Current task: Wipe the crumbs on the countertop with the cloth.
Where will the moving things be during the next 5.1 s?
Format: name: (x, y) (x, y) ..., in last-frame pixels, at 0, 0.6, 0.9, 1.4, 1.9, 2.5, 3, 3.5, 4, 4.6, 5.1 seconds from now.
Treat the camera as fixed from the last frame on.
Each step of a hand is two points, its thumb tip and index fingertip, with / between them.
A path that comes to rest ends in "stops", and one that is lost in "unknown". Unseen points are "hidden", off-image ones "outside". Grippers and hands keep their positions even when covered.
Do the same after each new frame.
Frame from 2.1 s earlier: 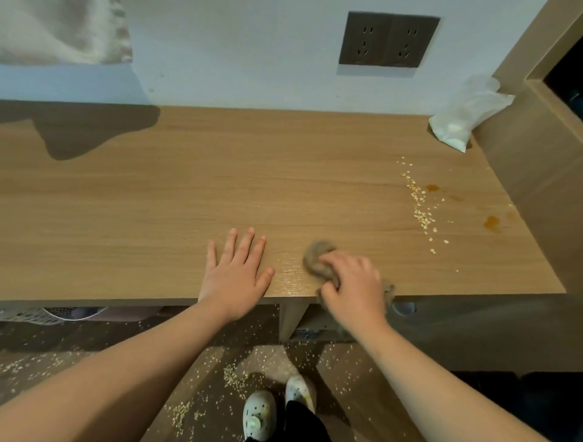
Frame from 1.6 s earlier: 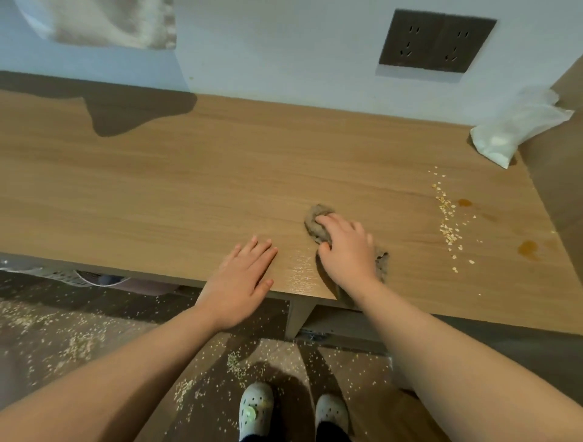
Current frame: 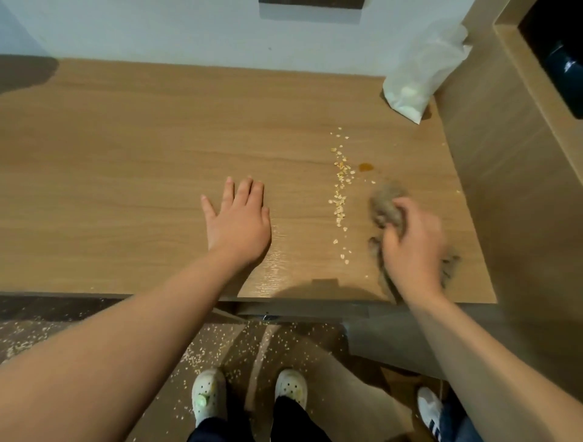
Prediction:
gray-brown cloth: (395, 228) (431, 175) (418, 150) (355, 172) (348, 146) (348, 101) (292, 113) (322, 188) (331, 226) (401, 225) (412, 239)
oat crumbs: (341, 190) (341, 190) (341, 190) (337, 199) (336, 201) (336, 201) (336, 201) (345, 217) (349, 265) (316, 293) (316, 293)
left hand: (262, 200)/(256, 174) (262, 181)/(253, 157) (265, 180)/(253, 154) (267, 179)/(254, 151) (266, 176)/(254, 151) (270, 174)/(256, 150) (269, 173)/(256, 146) (259, 172)/(253, 155) (268, 212)/(268, 182) (254, 235)/(256, 204) (252, 239)/(252, 205)
right hand: (393, 224)/(394, 195) (431, 167)/(438, 143) (408, 141)/(414, 122) (342, 168)/(332, 148) (341, 136)/(329, 120) (351, 82)/(358, 76) (281, 99)/(256, 93) (319, 175)/(291, 175) (331, 214)/(306, 206) (403, 214)/(405, 185) (415, 232)/(421, 204)

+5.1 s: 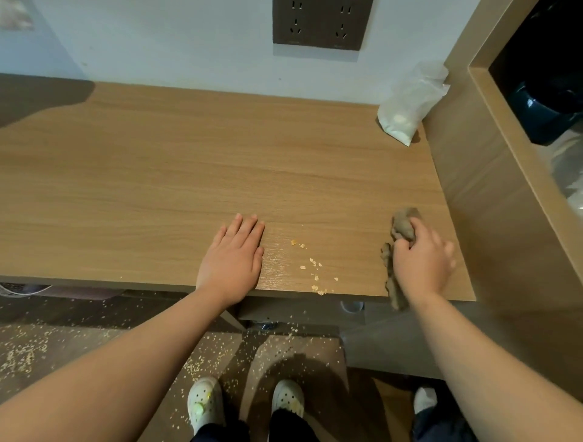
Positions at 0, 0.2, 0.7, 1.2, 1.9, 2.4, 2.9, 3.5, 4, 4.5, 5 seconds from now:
gray-brown cloth: (402, 244) (336, 251) (327, 221) (302, 250) (239, 231) (159, 253) (60, 274) outside outside outside outside
oat crumbs: (314, 271) (312, 271) (256, 269) hidden hidden hidden hidden hidden hidden hidden hidden
left hand: (262, 240)/(262, 210) (261, 240)/(262, 212) (209, 253)/(214, 225) (192, 272)/(202, 242) (82, 272)/(87, 233) (44, 315)/(58, 280) (11, 293)/(4, 251) outside/(3, 184) outside outside outside
right hand: (404, 238)/(409, 214) (336, 253)/(331, 224) (328, 213)/(326, 190) (308, 252)/(301, 229) (232, 230)/(238, 201) (158, 253)/(159, 227) (62, 275)/(45, 256) outside/(2, 130) outside outside outside

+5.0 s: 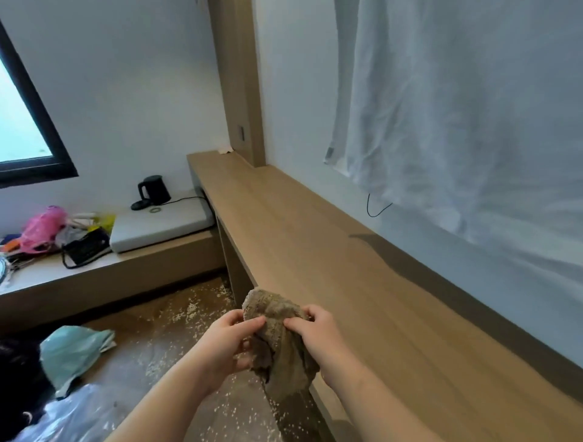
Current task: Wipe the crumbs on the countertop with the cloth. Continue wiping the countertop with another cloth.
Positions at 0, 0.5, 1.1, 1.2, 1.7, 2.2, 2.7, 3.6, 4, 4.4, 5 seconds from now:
gray-brown cloth: (278, 340) (200, 230) (179, 189) (178, 184) (178, 168) (203, 153) (212, 155) (223, 148) stops
pink floral cloth: (224, 150) (224, 150) (224, 150) (224, 150) (224, 150) (224, 150) (227, 150) (221, 157) (185, 165) (200, 157) (199, 153)
left hand: (266, 318)/(266, 314) (193, 218)/(192, 219) (177, 181)/(174, 186) (175, 177)/(173, 180) (176, 160)/(176, 163) (201, 146)/(201, 150) (209, 149)/(209, 150) (202, 154)/(205, 154) (181, 160)/(186, 158) (189, 157)/(190, 155) (191, 152)/(193, 155)
right hand: (283, 316)/(285, 318) (203, 217)/(205, 219) (182, 182)/(182, 184) (180, 177)/(180, 179) (181, 162)/(182, 164) (206, 146)/(208, 148) (224, 150)/(225, 150) (218, 156)/(219, 158) (184, 161)/(183, 164) (193, 160)/(195, 161) (193, 153)/(194, 153)

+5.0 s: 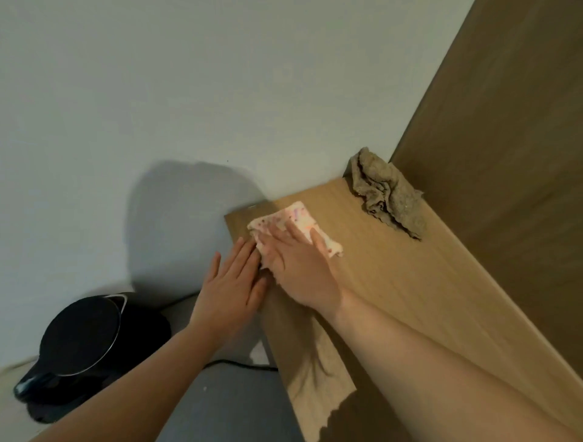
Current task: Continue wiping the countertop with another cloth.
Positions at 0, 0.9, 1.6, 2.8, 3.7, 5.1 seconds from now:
pink floral cloth: (291, 233) (384, 302) (405, 289) (248, 269) (473, 304) (509, 343)
left hand: (266, 277)/(259, 237) (327, 258)/(317, 225) (312, 281)/(313, 242) (195, 292)/(193, 252) (339, 301)/(325, 261) (350, 314)/(331, 274)
right hand: (267, 238)/(259, 220) (352, 309)/(347, 266) (372, 280)/(384, 250) (219, 294)/(221, 283) (440, 300)/(446, 272) (472, 324)/(500, 302)

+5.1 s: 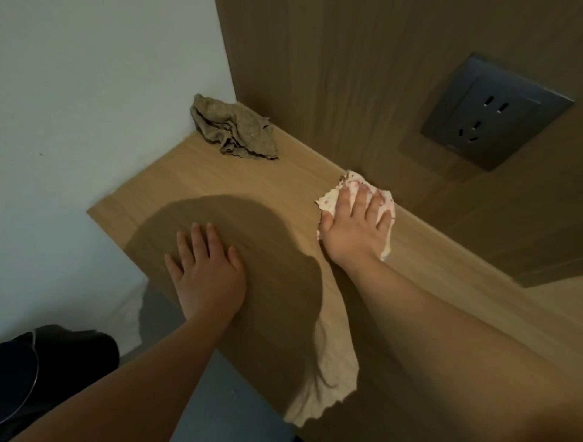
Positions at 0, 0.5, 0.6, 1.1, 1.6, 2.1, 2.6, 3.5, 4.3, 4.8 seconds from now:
pink floral cloth: (356, 210) (434, 262) (381, 234) (457, 288) (401, 248) (360, 296) (325, 281) (337, 373) outside (514, 417)
left hand: (229, 243)/(204, 219) (229, 243)/(204, 221) (229, 243)/(204, 220) (230, 245)/(206, 221) (230, 245)/(207, 221) (230, 244)/(208, 221) (230, 246)/(210, 223) (238, 252)/(222, 225) (327, 349)/(297, 309) (344, 362)/(308, 320)
right hand: (326, 208)/(345, 183) (399, 246)/(428, 227) (351, 228)/(376, 205) (423, 267)/(455, 252) (375, 242)/(385, 215) (333, 295)/(338, 256) (299, 282)/(311, 245) (305, 387)/(325, 338) outside/(476, 436) (474, 402)/(493, 357)

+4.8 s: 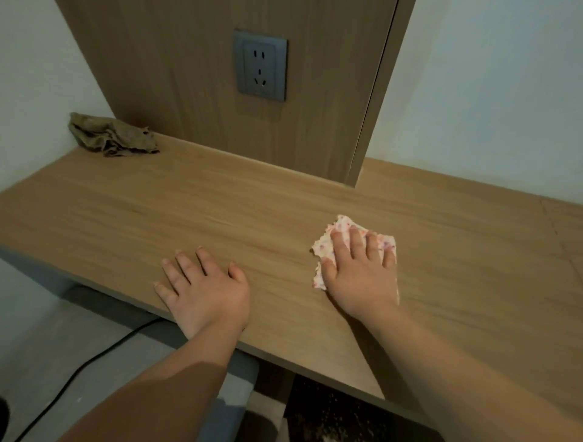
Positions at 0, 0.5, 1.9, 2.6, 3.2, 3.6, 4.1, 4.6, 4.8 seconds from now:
pink floral cloth: (354, 253) (324, 194) (392, 362) (397, 326) (412, 346) (378, 329) (262, 273) (296, 301) (240, 298)
left hand: (229, 260)/(195, 243) (242, 255)/(195, 240) (258, 281)/(238, 253) (331, 325)/(314, 265) (315, 337)/(311, 274) (310, 338)/(311, 278) (221, 245)/(222, 220) (221, 247)/(224, 222) (212, 253)/(222, 228)
right hand: (325, 251)/(334, 223) (304, 197)/(308, 180) (370, 398)/(356, 342) (370, 331)/(369, 289) (388, 350)/(384, 302) (353, 325)/(349, 288) (240, 276)/(239, 245) (271, 304)/(275, 267) (209, 300)/(215, 262)

